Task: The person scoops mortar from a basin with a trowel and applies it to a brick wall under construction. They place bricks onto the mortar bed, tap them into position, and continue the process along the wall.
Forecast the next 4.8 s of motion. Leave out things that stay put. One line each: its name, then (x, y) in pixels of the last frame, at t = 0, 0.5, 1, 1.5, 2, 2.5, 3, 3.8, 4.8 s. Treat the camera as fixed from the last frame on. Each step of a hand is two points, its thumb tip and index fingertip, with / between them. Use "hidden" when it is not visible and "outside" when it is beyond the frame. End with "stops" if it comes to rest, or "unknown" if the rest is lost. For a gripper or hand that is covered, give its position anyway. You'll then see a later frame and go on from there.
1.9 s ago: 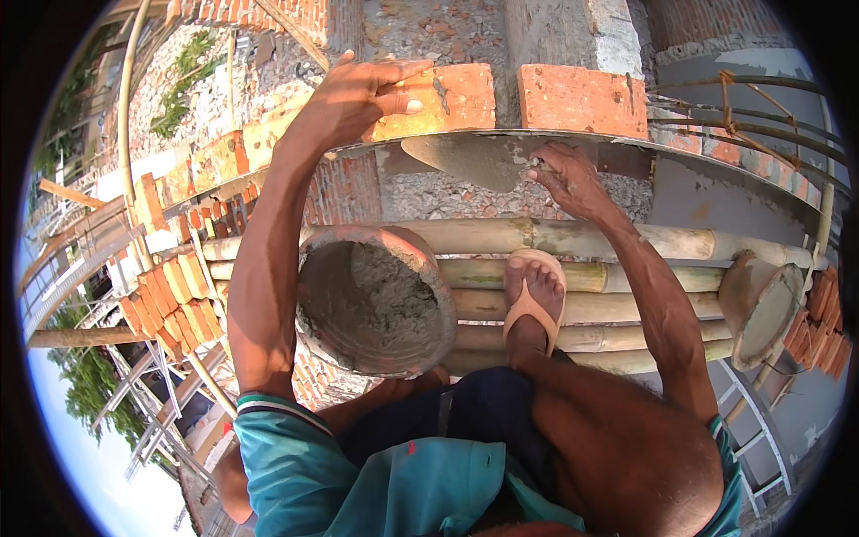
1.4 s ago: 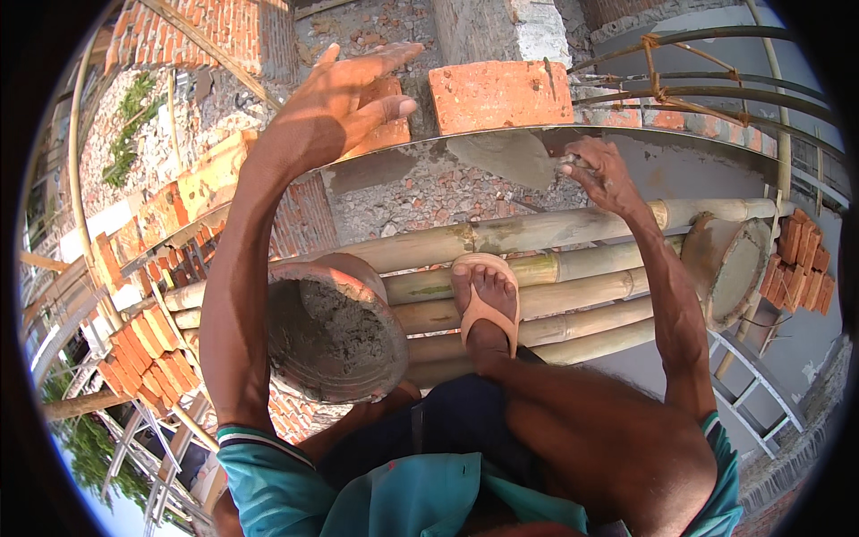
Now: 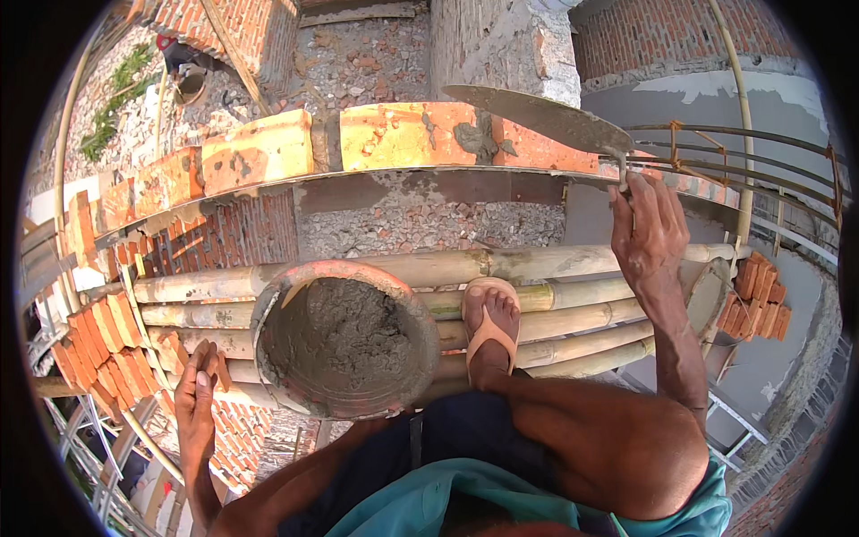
steel trowel with wooden handle: (554, 119) (570, 90) (467, 82) (347, 87) (328, 93) (361, 173) (395, 248) (378, 331) (402, 166)
reddish mortar bucket: (345, 337) (352, 348) (354, 353) (356, 346) (353, 336) (349, 334) (377, 324) (307, 345) (294, 340)
left hand: (201, 373)/(203, 341) (259, 397)/(286, 389) (262, 390)/(289, 401) (264, 383)/(294, 388) (260, 373)/(289, 364) (257, 375)/(282, 361) (290, 358)/(325, 347) (225, 367)/(255, 346) (233, 369)/(262, 358)
right hand: (619, 188)/(627, 170) (616, 110)/(618, 106) (530, 74)/(538, 67) (402, 50)/(430, 53) (426, 142)/(436, 117) (467, 217)/(481, 204) (490, 286)/(481, 269) (460, 326)/(465, 313) (454, 243)/(473, 228)

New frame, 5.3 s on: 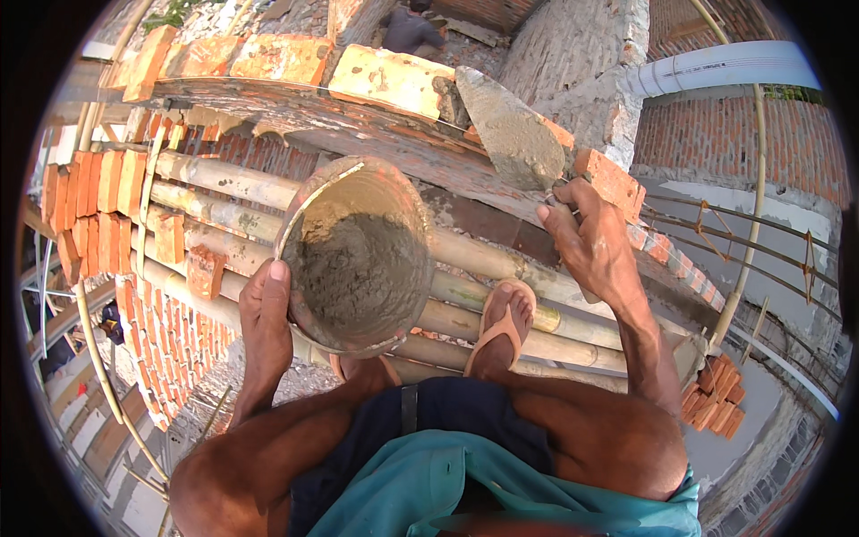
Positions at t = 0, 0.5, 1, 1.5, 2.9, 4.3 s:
steel trowel with wooden handle: (514, 134) (436, 214) (398, 292) (420, 117) (303, 75) (458, 102)
reddish mortar bucket: (354, 256) (357, 261) (350, 262) (323, 250) (253, 242) (257, 244)
left hand: (275, 265)/(306, 266) (299, 253)/(328, 269) (276, 257)/(308, 268) (228, 267)/(266, 256) (173, 270)/(204, 262) (169, 267)/(201, 261)
right hand: (547, 218)/(562, 215) (513, 254)/(514, 232) (468, 301)/(466, 287) (496, 175)/(503, 156) (333, 114)/(311, 134) (476, 158)/(449, 173)

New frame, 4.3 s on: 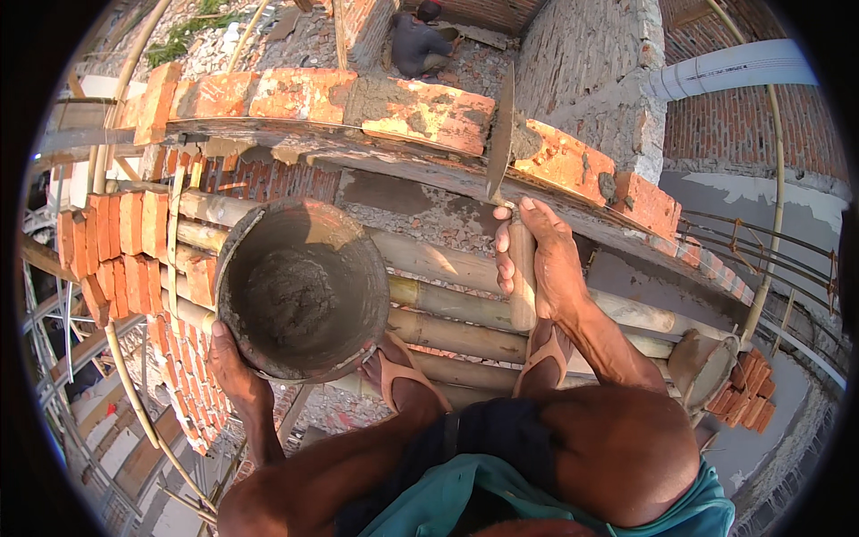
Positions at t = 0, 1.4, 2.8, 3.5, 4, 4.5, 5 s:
steel trowel with wooden handle: (501, 137) (600, 119) (534, 189) (417, 163) (421, 164) (544, 196) (633, 242)
reddish mortar bucket: (302, 291) (306, 290) (294, 290) (293, 293) (291, 296) (291, 295) (349, 298)
left hand: (212, 323)/(244, 311) (219, 317)/(249, 305) (225, 331)/(208, 312) (202, 332)/(230, 318) (200, 338)/(218, 319) (205, 335)/(224, 317) (227, 328)/(260, 302)
right hand: (524, 197)/(497, 212) (647, 180)/(653, 179) (567, 250)/(578, 243) (452, 205)/(470, 201) (449, 214)/(468, 213) (572, 251)/(587, 248) (649, 289)/(659, 290)

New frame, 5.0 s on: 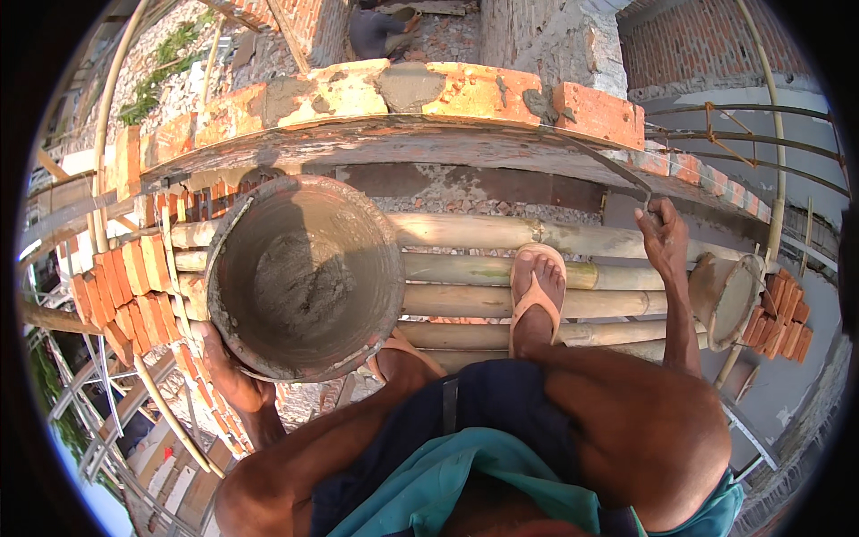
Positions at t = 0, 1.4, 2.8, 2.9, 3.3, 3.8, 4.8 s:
steel trowel with wooden handle: (607, 164) (479, 263) (600, 135) (578, 140) (589, 183) (595, 157) (434, 202)
reddish mortar bucket: (305, 279) (409, 262) (405, 267) (406, 267) (398, 266) (397, 264) (417, 257)
left hand: (203, 326)/(228, 299) (310, 261)/(346, 258) (307, 273)/(344, 281) (305, 273)/(341, 281) (286, 277)/(323, 277) (286, 279)/(320, 272) (332, 253)/(364, 253)
right hand: (637, 212)/(650, 211) (552, 259)/(558, 263) (599, 211)/(594, 221) (598, 209)/(592, 217) (621, 230)/(628, 214) (630, 210)/(639, 196) (529, 242)/(521, 216)

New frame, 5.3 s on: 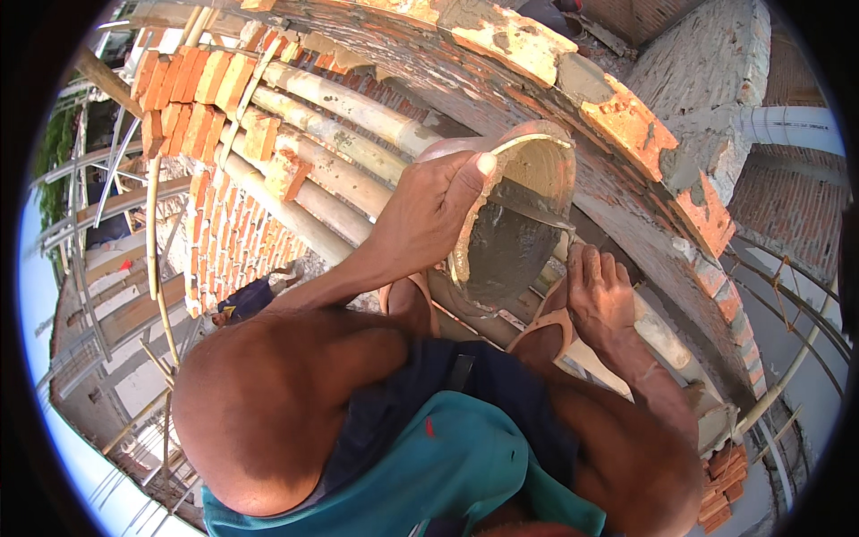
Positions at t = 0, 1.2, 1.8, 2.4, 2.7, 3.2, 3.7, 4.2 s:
steel trowel with wooden handle: (530, 211) (567, 160) (551, 113) (549, 108) (597, 143) (550, 115) (642, 188) (581, 135)
reddish mortar bucket: (507, 217) (357, 170) (340, 172) (344, 169) (338, 170) (346, 173) (348, 170) (334, 164)
left hand: (489, 160)/(495, 168) (255, 158)/(291, 175) (264, 157)/(287, 190) (275, 153)/(298, 176) (264, 157)/(291, 182) (263, 156)/(294, 161) (263, 148)/(294, 150) (244, 142)/(266, 141)
right hand: (584, 276)/(584, 241) (581, 221)/(585, 210) (557, 175)/(568, 181) (555, 169)/(563, 172) (598, 203)/(605, 208) (550, 172)/(569, 184) (640, 252)/(646, 253) (603, 209)/(613, 205)

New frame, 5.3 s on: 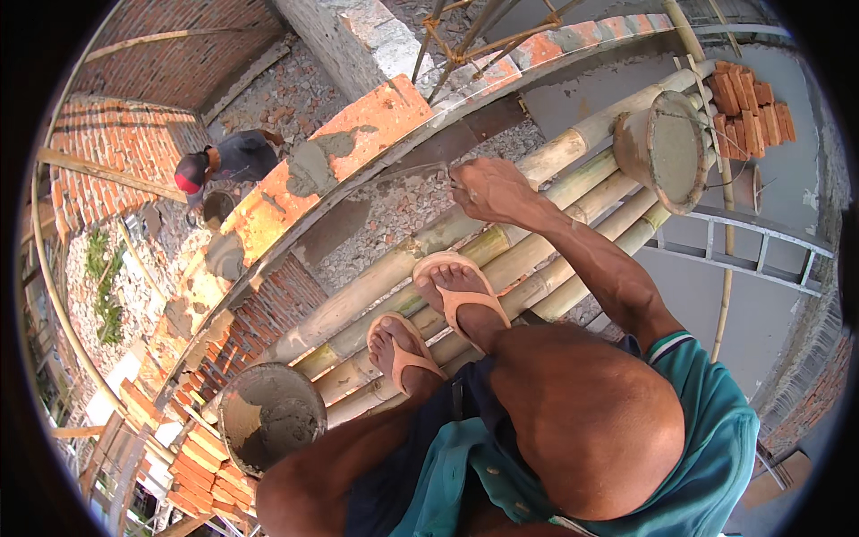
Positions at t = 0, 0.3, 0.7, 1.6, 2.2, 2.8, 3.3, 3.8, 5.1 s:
steel trowel with wooden handle: (396, 176) (458, 192) (775, 142) (797, 120) (755, 79) (697, 40) (574, 93) (525, 99) (555, 167)
reddish mortar bucket: (272, 419) (234, 393) hidden hidden hidden (436, 277) (438, 299) (447, 295) (577, 191)
full mortar bucket with wire handle: (664, 150) (664, 150) (664, 150) (708, 125) (711, 116) (728, 103) stops
left hand: (230, 469)/(233, 453) (216, 442)/(222, 423) (208, 404)/(218, 384) (319, 365)/(324, 353) (321, 480)/(316, 453) (363, 357)/(370, 322) (424, 391)/(410, 363) (467, 397)/(439, 374) (559, 238)/(537, 227)
right hand: (457, 196)/(462, 187) (526, 261)/(538, 247) (738, 177)/(744, 186) (760, 126)/(772, 138) (757, 121)/(758, 124) (748, 85)/(744, 60) (626, 102)/(616, 88) (560, 95)/(549, 83) (601, 130)/(590, 122)

